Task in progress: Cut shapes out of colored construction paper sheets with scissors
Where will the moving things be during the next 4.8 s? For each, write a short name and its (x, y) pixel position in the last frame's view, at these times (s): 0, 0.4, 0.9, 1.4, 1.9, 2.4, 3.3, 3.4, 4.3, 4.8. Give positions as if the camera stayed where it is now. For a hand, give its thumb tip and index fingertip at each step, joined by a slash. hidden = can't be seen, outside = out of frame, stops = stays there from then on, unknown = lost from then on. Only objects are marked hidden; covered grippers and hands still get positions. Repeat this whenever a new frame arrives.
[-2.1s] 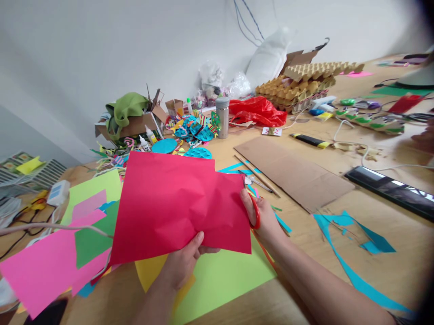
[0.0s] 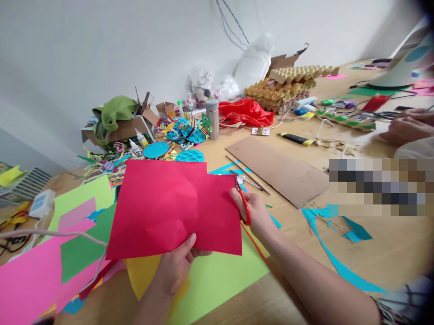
red paper sheet: (174, 209) (174, 208) (173, 209) (174, 209) (174, 209) (174, 209) (174, 209) (174, 209) (155, 211) (153, 211)
red-handled scissors: (243, 199) (243, 199) (244, 200) (245, 201) (246, 201) (246, 201) (245, 201) (245, 201) (251, 194) (238, 190)
left hand: (198, 233)/(198, 220) (198, 233)/(199, 223) (198, 234)/(199, 224) (199, 233)/(200, 224) (199, 234)/(201, 227) (199, 233)/(201, 225) (200, 233)/(201, 227) (200, 233)/(202, 226) (184, 224)/(177, 212) (183, 225)/(177, 216)
right hand: (229, 190)/(231, 209) (229, 190)/(232, 210) (229, 190)/(233, 210) (230, 191)/(230, 209) (231, 189)/(231, 210) (231, 189)/(232, 210) (231, 189)/(232, 210) (231, 189)/(232, 211) (234, 189)/(247, 198) (231, 203)/(231, 202)

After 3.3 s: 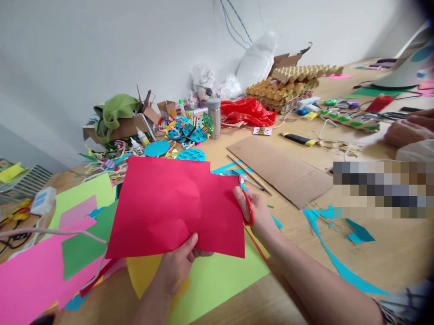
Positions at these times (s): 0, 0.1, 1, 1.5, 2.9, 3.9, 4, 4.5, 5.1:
red paper sheet: (176, 208) (176, 208) (156, 210) (154, 210) (182, 204) (162, 201) (159, 201) (146, 205) (148, 210)
red-handled scissors: (248, 200) (247, 200) (252, 194) (239, 190) (244, 195) (264, 183) (268, 182) (229, 255) (214, 286)
left hand: (201, 232)/(203, 226) (201, 232)/(203, 225) (185, 223)/(178, 211) (184, 224)/(178, 215) (189, 224)/(191, 213) (164, 217)/(159, 206) (161, 216)/(157, 206) (151, 218)/(156, 209) (151, 217)/(163, 205)
right hand: (233, 188)/(233, 210) (233, 188)/(234, 210) (236, 188)/(249, 198) (232, 203)/(232, 202) (232, 191)/(238, 194) (255, 173)/(251, 184) (261, 172)/(256, 183) (234, 250)/(236, 254) (231, 245)/(234, 242)

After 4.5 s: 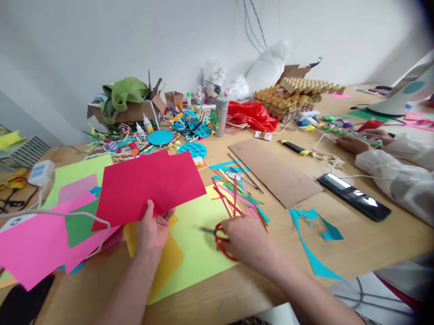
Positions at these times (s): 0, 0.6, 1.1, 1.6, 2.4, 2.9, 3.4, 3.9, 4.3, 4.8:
red paper sheet: (149, 188) (150, 193) (152, 190) (153, 190) (152, 190) (150, 188) (142, 183) (159, 182) stops
red-handled scissors: (222, 237) (206, 260) stops
bunch of colored paper strips: (240, 198) (240, 198) (227, 192) (231, 185) (240, 192) (240, 192) (240, 192) (237, 190) (237, 194) (239, 198)
left hand: (152, 200)/(158, 192) (152, 199)/(165, 190) (155, 199)/(162, 190) (157, 198)/(163, 190) (155, 198)/(161, 190) (153, 196)/(159, 187) (145, 196)/(154, 186) (161, 192)/(169, 184) (158, 193)/(166, 186) (160, 193)/(168, 187)
right hand: (226, 235)/(227, 239) (224, 230)/(226, 229) (221, 194)/(225, 195) (234, 192)/(233, 193) (229, 234)/(230, 214) (225, 247)/(230, 221) (236, 237)/(237, 218) (253, 198)/(254, 196) (245, 205)/(247, 204) (235, 179)/(239, 177)

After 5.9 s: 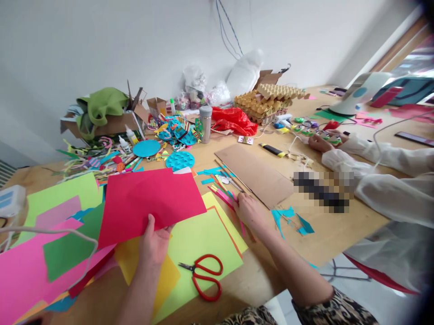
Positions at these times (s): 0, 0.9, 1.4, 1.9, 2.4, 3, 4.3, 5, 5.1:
red paper sheet: (149, 203) (159, 203) (182, 203) (170, 200) (141, 202) (139, 203) (135, 199) (100, 202) (97, 203)
red-handled scissors: (201, 274) (201, 274) (201, 274) (201, 274) (201, 274) (210, 261) hidden hidden (252, 233)
left hand: (152, 212)/(158, 204) (157, 212)/(163, 203) (175, 217)/(174, 212) unknown
right hand: (237, 201)/(239, 205) (236, 209)/(232, 211) (221, 211)/(217, 209) (225, 204)/(221, 202) (209, 284)/(207, 275) (216, 263)/(214, 262) unknown

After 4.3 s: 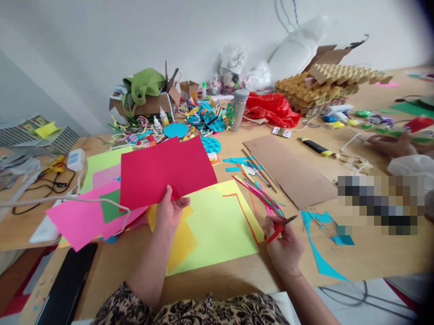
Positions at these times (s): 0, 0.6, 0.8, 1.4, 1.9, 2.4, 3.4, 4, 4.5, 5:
red paper sheet: (167, 172) (138, 170) (136, 171) (126, 186) (127, 186) (127, 186) (122, 186) (124, 183) (139, 174) (172, 169)
left hand: (171, 186)/(177, 185) (145, 180)/(151, 180) (143, 181)/(147, 182) (133, 191)/(144, 187) (174, 205)/(173, 199) (190, 207)/(189, 203) (152, 182)/(156, 181) (148, 183)/(150, 178) (159, 178)/(157, 173) (200, 188)/(196, 179)

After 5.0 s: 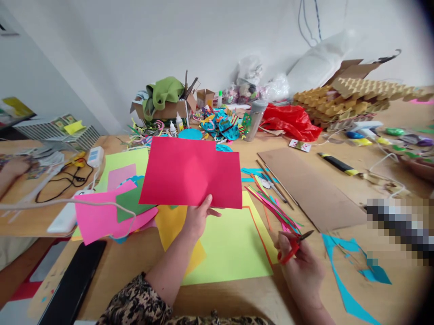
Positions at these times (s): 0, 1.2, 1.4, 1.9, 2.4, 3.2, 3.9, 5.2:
red paper sheet: (190, 174) (177, 162) (166, 163) (162, 173) (161, 178) (154, 182) stops
red-handled scissors: (293, 246) (225, 174) (212, 174) (201, 176) (199, 178) (198, 184) (258, 229) (274, 198)
bright pink paper sheet: (100, 215) (100, 215) (103, 212) (102, 214) (102, 217) (172, 226) (209, 215) (234, 197)
left hand: (214, 196)/(209, 186) (176, 225)/(171, 213) (167, 231)/(165, 226) (161, 230)/(155, 221) (159, 228)/(151, 216) (156, 235)/(164, 216) (230, 236)/(234, 205) (207, 201)/(203, 206)
right hand: (279, 237)/(279, 234) (212, 176)/(217, 178) (201, 174)/(205, 176) (193, 177)/(195, 178) (190, 179)/(192, 182) (197, 178)/(199, 185) (242, 224)/(231, 214) (255, 193)/(258, 197)

